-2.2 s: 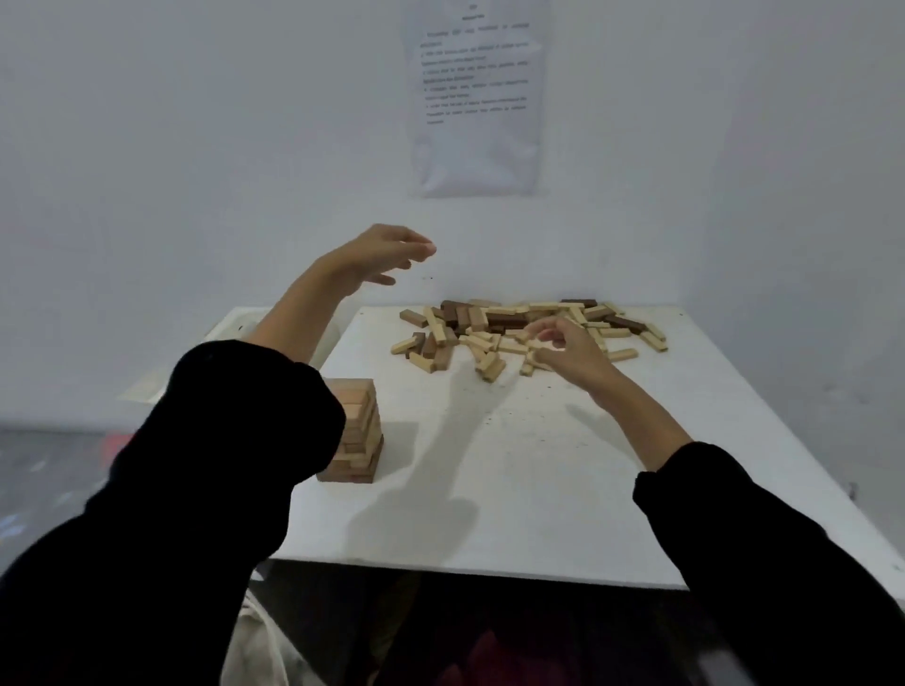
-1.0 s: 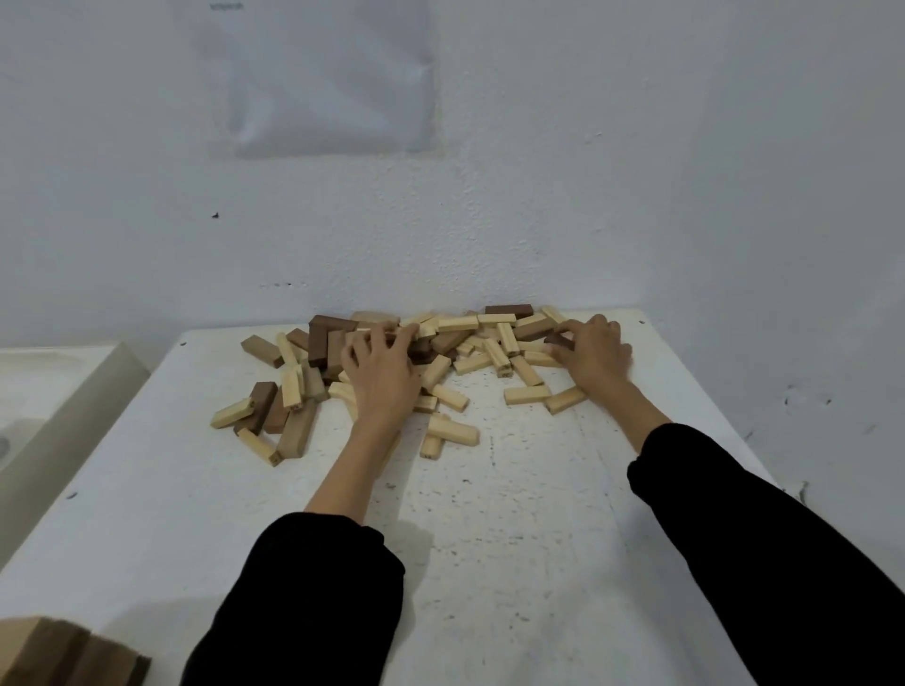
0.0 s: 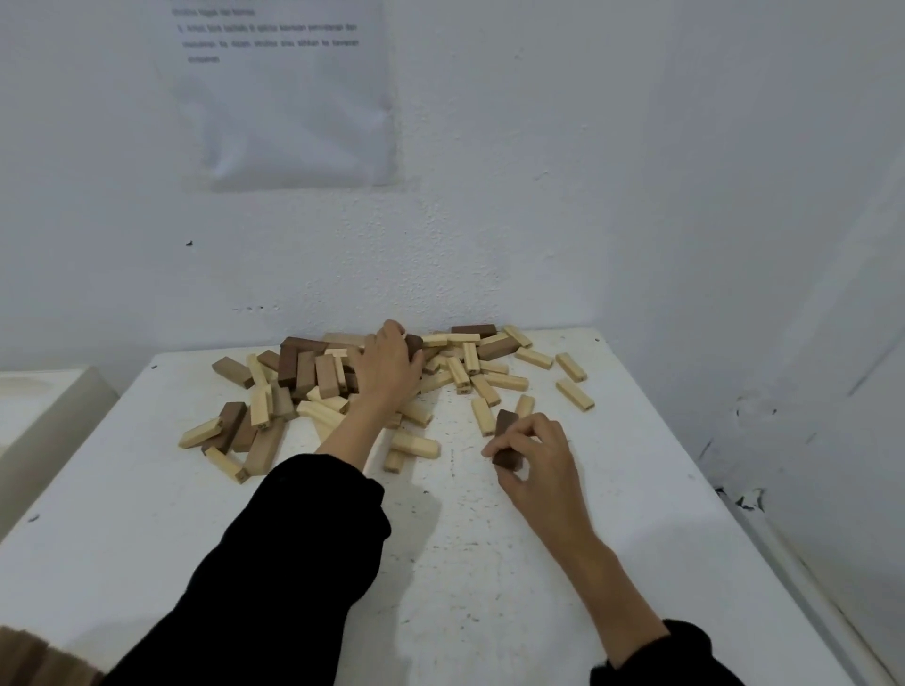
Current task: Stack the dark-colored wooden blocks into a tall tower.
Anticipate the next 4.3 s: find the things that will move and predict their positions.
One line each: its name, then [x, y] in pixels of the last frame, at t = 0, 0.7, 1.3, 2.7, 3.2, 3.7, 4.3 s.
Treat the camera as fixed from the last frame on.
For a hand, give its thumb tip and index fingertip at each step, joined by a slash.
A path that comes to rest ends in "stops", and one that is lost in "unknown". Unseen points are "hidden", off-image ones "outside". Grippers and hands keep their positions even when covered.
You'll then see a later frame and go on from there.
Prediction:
dark brown wooden block: [508, 438] [513, 442] [433, 590] [383, 638] [379, 622] [379, 627] [372, 627]
tan wooden block: hidden [429, 356] [368, 565] [353, 635] [350, 626] [347, 632] [341, 633]
dark brown wooden block: [413, 344] [399, 417] [323, 634] [324, 639] [321, 626] [317, 634] [309, 634]
left hand: [421, 345]/[398, 330] [418, 378]/[414, 349] [362, 588]/[352, 557] outside/[340, 567] [338, 683]/[343, 568] outside/[332, 563] outside/[336, 577]
right hand: [501, 468]/[490, 454] [515, 455]/[505, 432] [419, 610]/[415, 581] outside/[385, 580] [364, 681]/[360, 564] outside/[362, 565] outside/[350, 575]

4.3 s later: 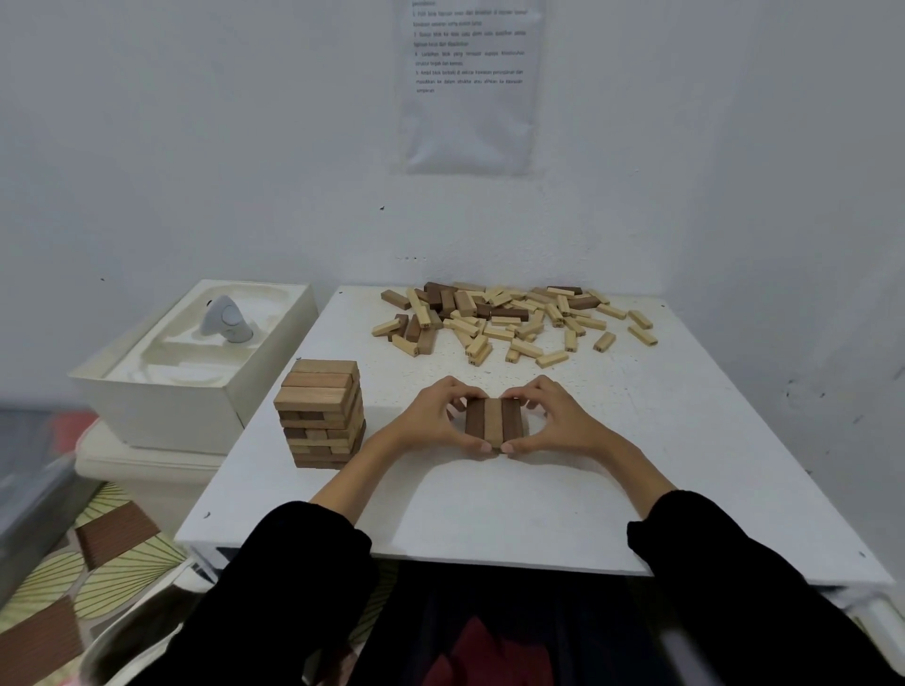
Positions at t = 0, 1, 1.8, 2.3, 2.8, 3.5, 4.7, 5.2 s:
dark brown wooden block: [512, 421] [359, 352] [342, 371] [340, 373] stops
tan wooden block: [493, 421] [336, 353] [320, 373] [317, 375] stops
dark brown wooden block: [475, 420] [314, 353] [299, 374] [296, 375] stops
left hand: [488, 446]/[488, 397] [320, 380]/[341, 332] [299, 401]/[325, 353] [297, 403]/[320, 352] [302, 362]/[321, 336] [472, 354]/[483, 354] [477, 305]/[464, 294] [460, 301]/[460, 291]
right hand: [499, 449]/[497, 396] [336, 381]/[349, 329] [319, 400]/[333, 348] [315, 399]/[329, 347] [332, 373]/[345, 340] [537, 336]/[525, 331] [508, 300]/[502, 297] [480, 313]/[487, 311]

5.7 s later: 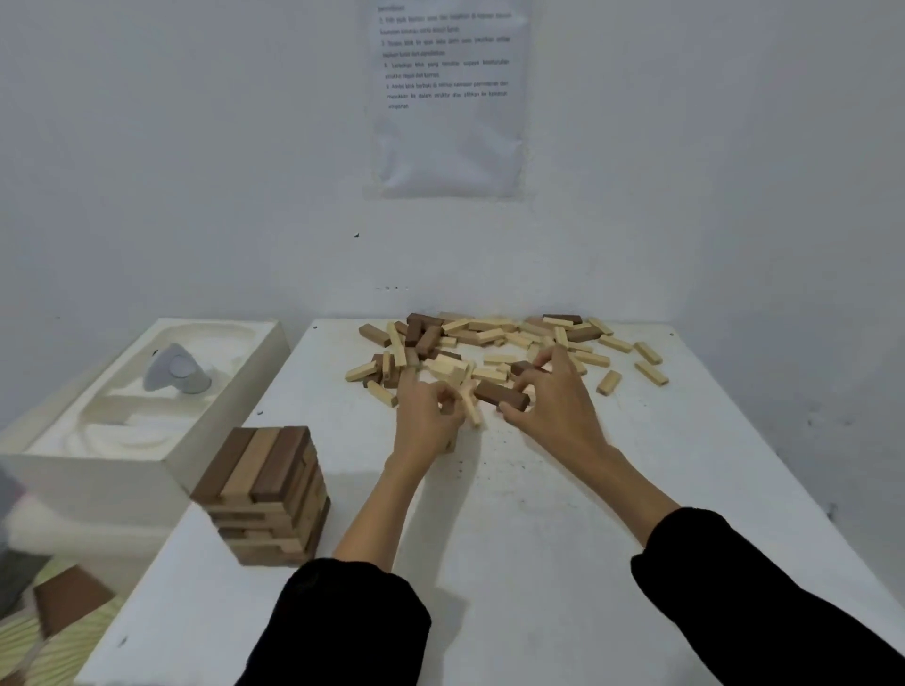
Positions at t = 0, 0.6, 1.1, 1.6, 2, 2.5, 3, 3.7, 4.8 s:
tan wooden block: [448, 437] [468, 502] [495, 509] [495, 502] [491, 497] [487, 491] [483, 485] stops
dark brown wooden block: [499, 396] [509, 513] [522, 517] [515, 506] [516, 501] [514, 498] [482, 503] [487, 500] [488, 499]
dark brown wooden block: [523, 371] [543, 515] [535, 501] [539, 507] [540, 506] [537, 506] [506, 524] [490, 522] [490, 520]
left hand: [460, 404]/[459, 400] [493, 539]/[471, 453] [525, 553]/[495, 460] [519, 550]/[500, 462] [537, 531]/[508, 460] [536, 525]/[502, 447] [496, 540]/[440, 452] [479, 545]/[461, 455] [480, 550]/[449, 443]
right hand: [504, 401]/[517, 393] [525, 545]/[518, 478] [556, 548]/[530, 482] [553, 550]/[539, 482] [571, 543]/[550, 468] [611, 502]/[594, 474] [521, 591]/[536, 473] [494, 549]/[502, 458] [496, 547]/[512, 454]

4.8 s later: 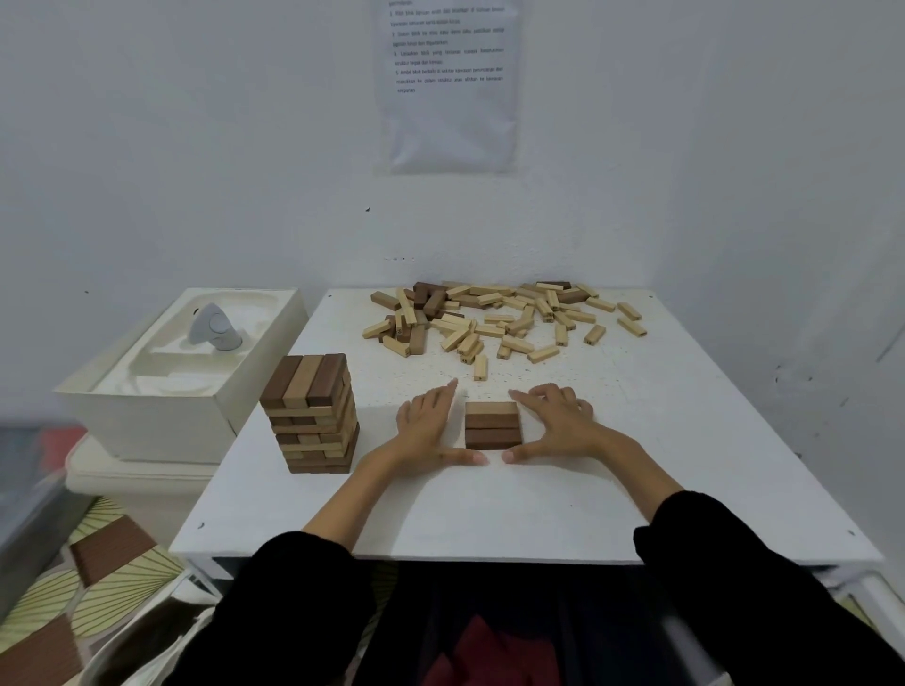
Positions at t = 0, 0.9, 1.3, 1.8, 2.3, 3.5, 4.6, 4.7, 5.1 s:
tan wooden block: [491, 407] [494, 364] [400, 298] [307, 346] [306, 352] [309, 352] stops
dark brown wooden block: [492, 420] [496, 376] [399, 311] [304, 359] [303, 365] stops
dark brown wooden block: [493, 437] [498, 391] [398, 325] [304, 373] [302, 379] stops
left hand: [487, 457]/[457, 378] [483, 406]/[474, 355] [379, 340]/[378, 291] [283, 392]/[293, 340] [283, 421]/[300, 331] [299, 411]/[314, 364] [279, 419]/[296, 332] [288, 415]/[282, 331] [276, 397]/[284, 333]
right hand: [500, 454]/[511, 386] [508, 409]/[509, 360] [411, 343]/[417, 291] [317, 386]/[330, 335] [316, 403]/[335, 338] [315, 402]/[335, 350] [304, 432]/[361, 333] [296, 438]/[355, 340] [285, 438]/[352, 340]

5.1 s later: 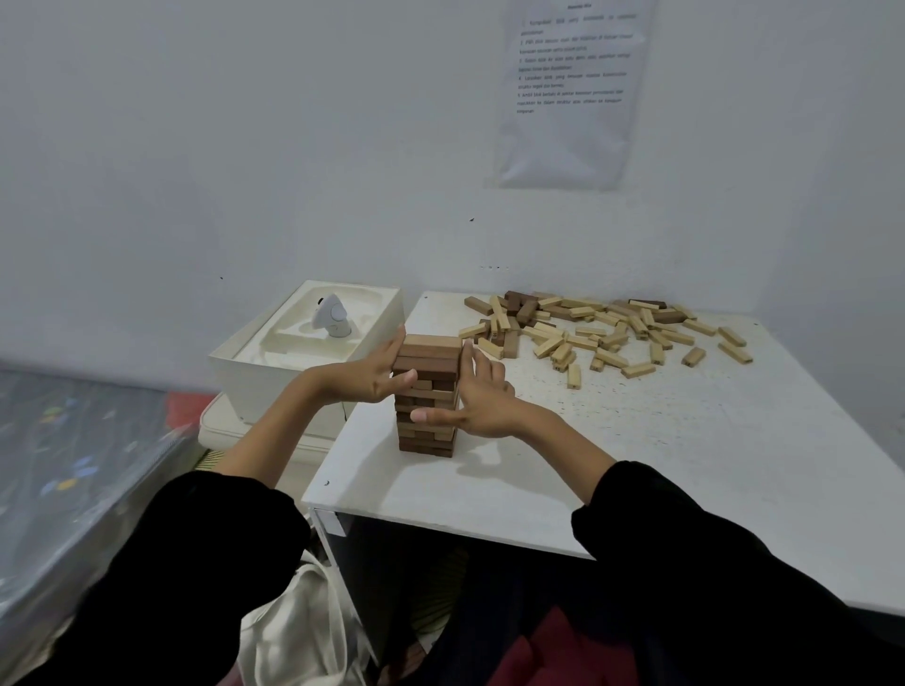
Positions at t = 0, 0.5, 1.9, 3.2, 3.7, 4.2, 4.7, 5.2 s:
dark brown wooden block: hidden hidden hidden hidden hidden hidden [525, 283] [588, 320]
medium brown wooden block: hidden hidden hidden [532, 307] [535, 307] [537, 304] [546, 288] [612, 322]
medium brown wooden block: hidden hidden [664, 313] [637, 302] [635, 305] [635, 304] [636, 298] [628, 347]
left hand: [425, 374]/[408, 324] [423, 306]/[418, 310] [540, 307]/[525, 289] [528, 309]/[518, 299] [536, 312]/[526, 308] [541, 312]/[530, 302] [545, 298]/[535, 287] [611, 344]/[602, 333]
right hand: [411, 414]/[468, 335] [471, 405]/[499, 333] [680, 316]/[662, 306] [637, 310]/[633, 295] [634, 315]/[630, 299] [634, 314]/[630, 299] [632, 310]/[639, 289] [618, 353]/[635, 338]

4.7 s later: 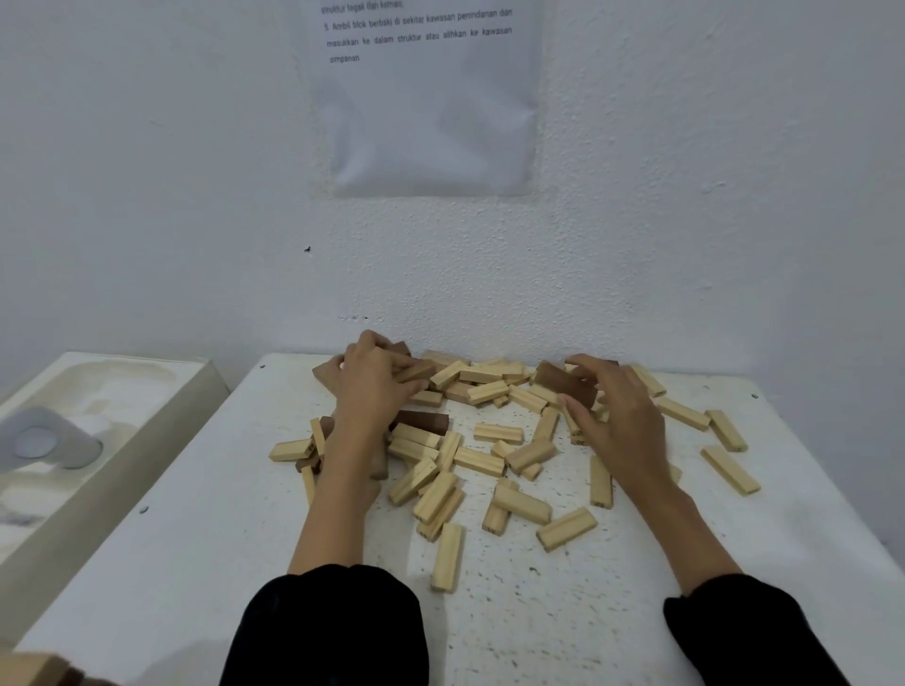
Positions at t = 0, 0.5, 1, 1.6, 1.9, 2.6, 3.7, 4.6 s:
dark brown wooden block: [396, 351] [475, 443] [424, 685] outside outside [330, 679] outside outside
medium brown wooden block: [413, 372] [491, 501] outside outside outside outside outside outside
medium brown wooden block: [564, 383] [537, 519] outside outside outside outside outside outside
pale wooden block: hidden hidden hidden outside outside [472, 608] [490, 656] [490, 656]
left hand: [426, 375]/[414, 354] [514, 493]/[502, 463] outside/[468, 684] outside/[368, 652] outside/[326, 660] outside/[347, 624] outside/[426, 651] outside/[430, 679]
right hand: [561, 397]/[571, 361] [524, 519]/[555, 485] outside outside/[477, 670] outside/[395, 662] [451, 602]/[480, 529] outside/[468, 676] outside

